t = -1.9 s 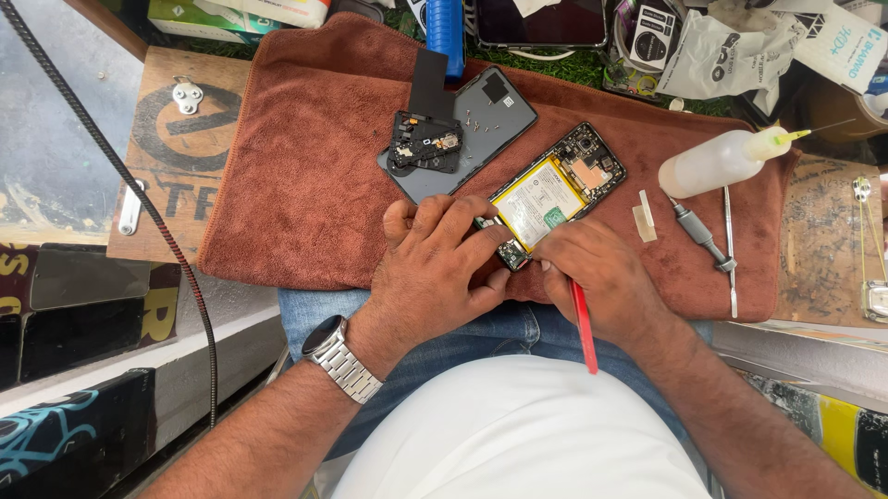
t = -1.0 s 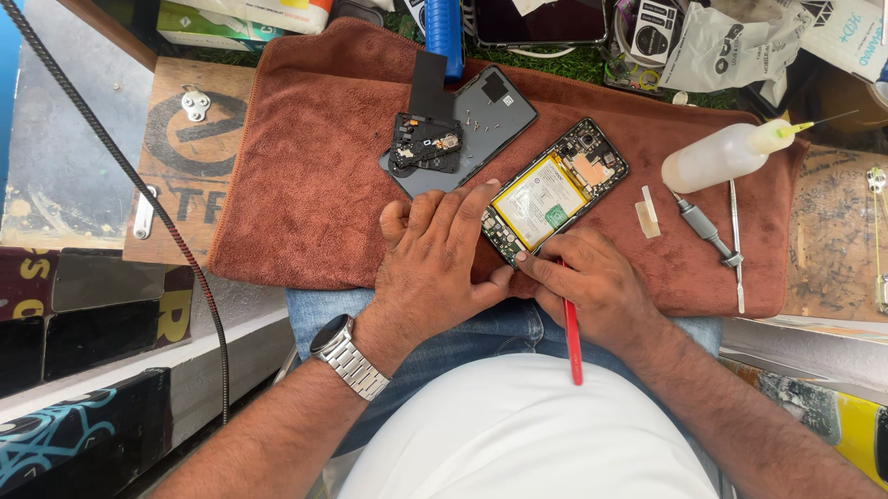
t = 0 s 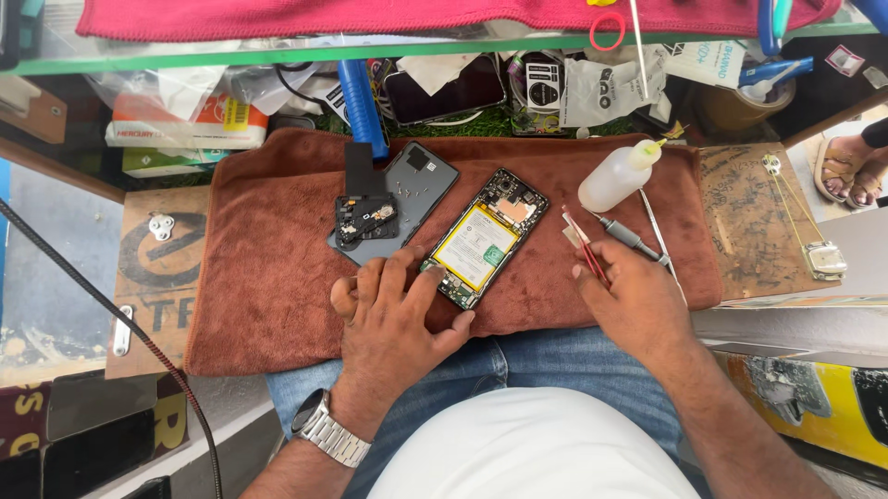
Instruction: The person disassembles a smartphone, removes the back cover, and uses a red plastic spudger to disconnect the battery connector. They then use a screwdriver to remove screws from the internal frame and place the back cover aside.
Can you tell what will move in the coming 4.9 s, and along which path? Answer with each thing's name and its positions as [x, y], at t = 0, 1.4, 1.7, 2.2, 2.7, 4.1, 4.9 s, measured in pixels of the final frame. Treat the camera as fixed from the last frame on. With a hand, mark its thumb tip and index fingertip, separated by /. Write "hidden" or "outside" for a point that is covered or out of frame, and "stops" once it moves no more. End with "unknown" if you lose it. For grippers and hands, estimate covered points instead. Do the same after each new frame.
opened smartphone with yellow-edged battery: [484, 238] [494, 273] [495, 277] [499, 276] [495, 274] [509, 264] [493, 290]
left hand: [467, 317]/[436, 276] [375, 251]/[350, 218] [372, 248]/[351, 220] [368, 243]/[355, 218] [381, 252]/[362, 223] [506, 302]/[503, 272] [452, 302]/[447, 275]
right hand: [577, 270]/[586, 258] [484, 298]/[496, 243] [470, 277]/[494, 259] [516, 256]/[506, 237] [481, 313]/[498, 227] [529, 242]/[515, 228] [486, 336]/[449, 235]

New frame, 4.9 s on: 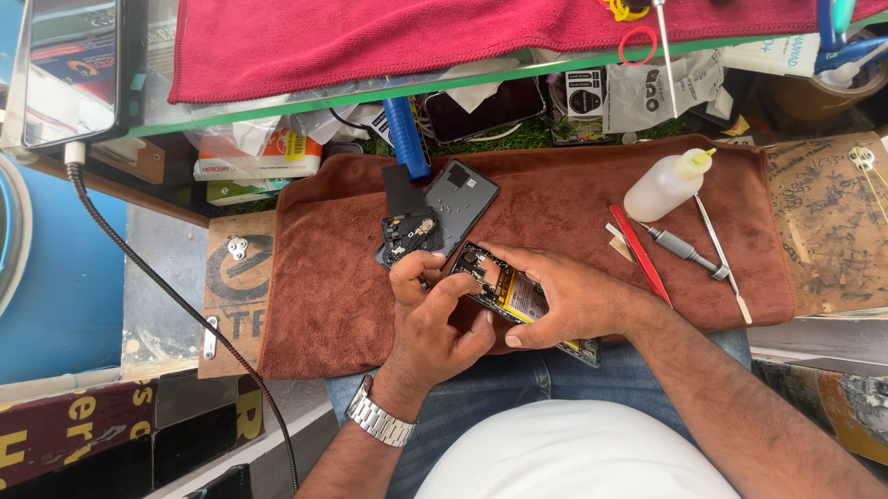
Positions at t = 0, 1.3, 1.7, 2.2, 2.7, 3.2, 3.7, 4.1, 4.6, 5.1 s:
opened smartphone with yellow-edged battery: [522, 299] [562, 246] [566, 245] [566, 245] [566, 244] [566, 245] [566, 245] [567, 243] [555, 222] [554, 225]
small black speaker module: [413, 234] [413, 234] [413, 234] [413, 234] [413, 234] [413, 234] [413, 234] [413, 234] [425, 220] [423, 226]
left hand: [482, 311]/[475, 285] [507, 238]/[492, 216] [508, 239]/[491, 216] [509, 239]/[491, 215] [509, 239]/[490, 216] [508, 240]/[491, 215] [509, 240]/[492, 216] [511, 235]/[493, 209] [393, 234]/[393, 231] [416, 249]/[399, 238]
right hand: [515, 345]/[479, 246] [535, 216]/[523, 263] [534, 217]/[519, 265] [537, 218]/[523, 264] [539, 218]/[525, 263] [537, 217]/[521, 262] [540, 217]/[525, 262] [541, 210]/[520, 256] [569, 188]/[493, 197] [567, 188]/[497, 198]

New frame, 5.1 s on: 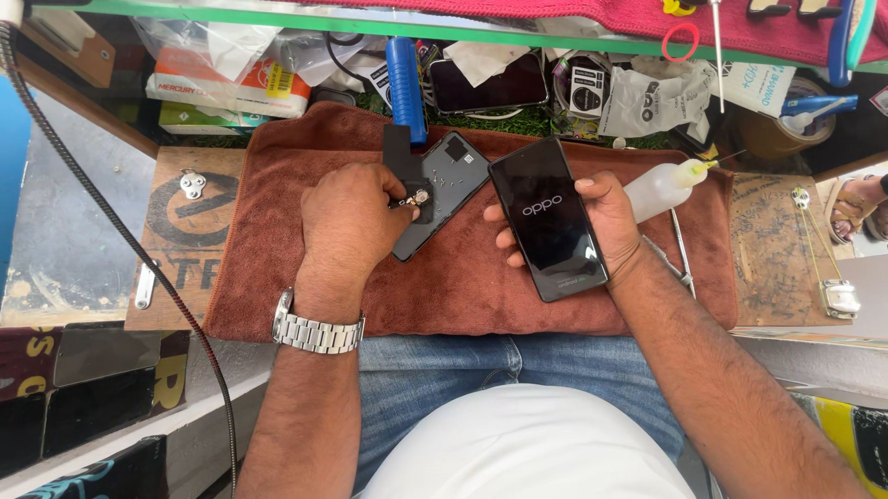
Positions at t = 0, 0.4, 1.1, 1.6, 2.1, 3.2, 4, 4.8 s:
opened smartphone with yellow-edged battery: [548, 219] [545, 241] [527, 278] stops
small black speaker module: [409, 200] [463, 220] [581, 264] [617, 272] [603, 262] [543, 247] [607, 329] [582, 297]
green toothbrush: [860, 30] [860, 30] [860, 30] [860, 30] [860, 30] outside [737, 289] [676, 304]
left hand: [414, 217]/[398, 202] [422, 185]/[405, 175] [574, 267]/[579, 252] [609, 288]/[624, 263] [604, 272]/[607, 257] [554, 226]/[562, 211] [631, 291]/[628, 282] [595, 266]/[587, 254]
right hand: [582, 179]/[507, 179] [546, 256]/[505, 192] [592, 243]/[552, 272] [641, 257]/[632, 259] [641, 264]/[624, 272] outside [721, 253]/[722, 270] [681, 308]/[666, 300]

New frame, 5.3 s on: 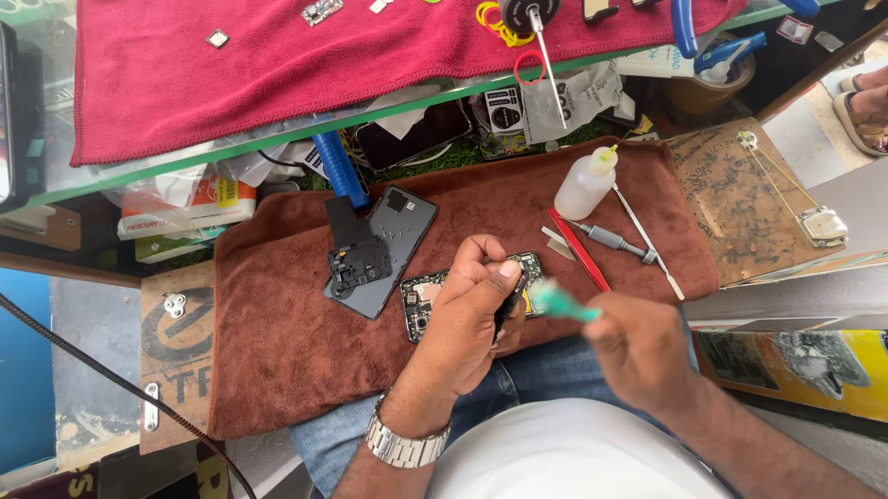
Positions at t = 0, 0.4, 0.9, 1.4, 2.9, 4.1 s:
small black speaker module: [506, 305] [502, 305] [464, 268] [513, 281] [532, 294] [557, 280]
green toothbrush: [599, 316] [579, 295] [681, 220] [700, 231] stops
left hand: [508, 266]/[501, 261] [506, 263]/[499, 261] [449, 236]/[481, 237] [487, 243]/[502, 241] [523, 336]/[500, 254] [525, 304]/[506, 260]
right hand: [586, 312]/[599, 327] [572, 306]/[599, 322] [669, 233]/[683, 229] [588, 271]/[578, 263] [537, 290]/[522, 268] [561, 269]/[548, 250]

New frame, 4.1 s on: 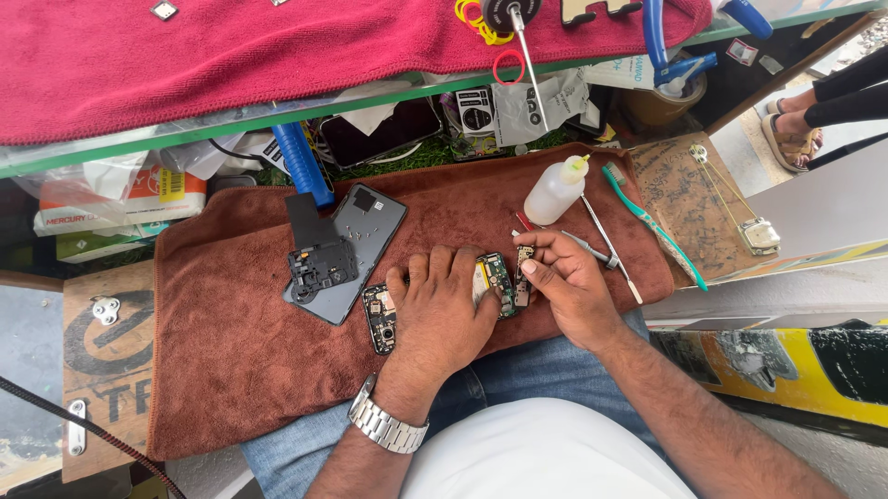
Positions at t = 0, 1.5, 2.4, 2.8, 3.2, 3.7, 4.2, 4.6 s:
red tweezers: [526, 225] [576, 283] [567, 327] [553, 344] stops
left hand: [493, 299]/[474, 255] [473, 326]/[474, 267] stops
right hand: [528, 263]/[515, 245] [526, 297]/[531, 278] [510, 322]/[518, 310] [507, 328]/[507, 322] stops

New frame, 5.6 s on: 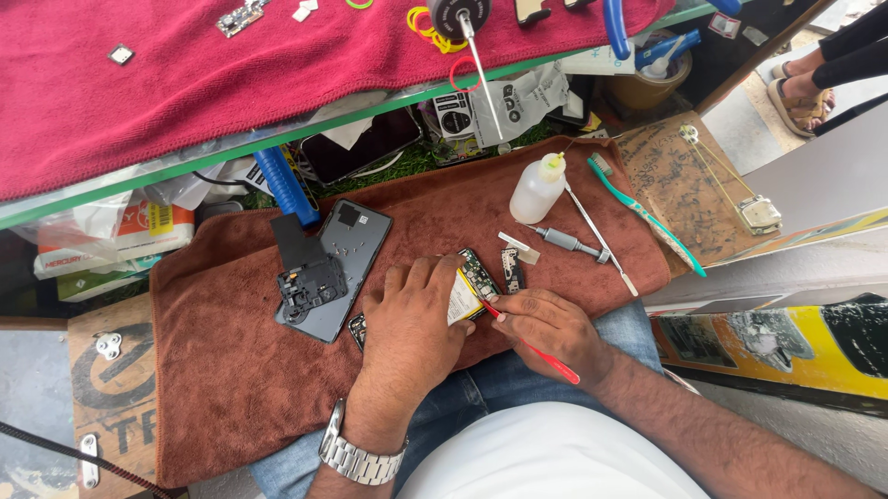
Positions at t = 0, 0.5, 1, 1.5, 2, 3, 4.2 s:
red tweezers: [533, 344] [533, 341] [557, 299] hidden hidden [568, 321] [568, 321]
small black speaker module: [511, 272] [511, 272] [511, 272] [505, 277] [487, 275] [474, 281] [456, 261]
left hand: [468, 334]/[456, 255] [465, 334]/[456, 257] [464, 329]/[475, 278] [464, 333]/[476, 288] [461, 325]/[473, 284] [468, 333]/[446, 255] [445, 262]/[448, 241]
right hand: [499, 331]/[500, 325] [501, 328]/[501, 323] [534, 284]/[533, 274] [516, 300]/[500, 243] [496, 261]/[480, 246] [495, 292]/[459, 251] [485, 276]/[469, 249]

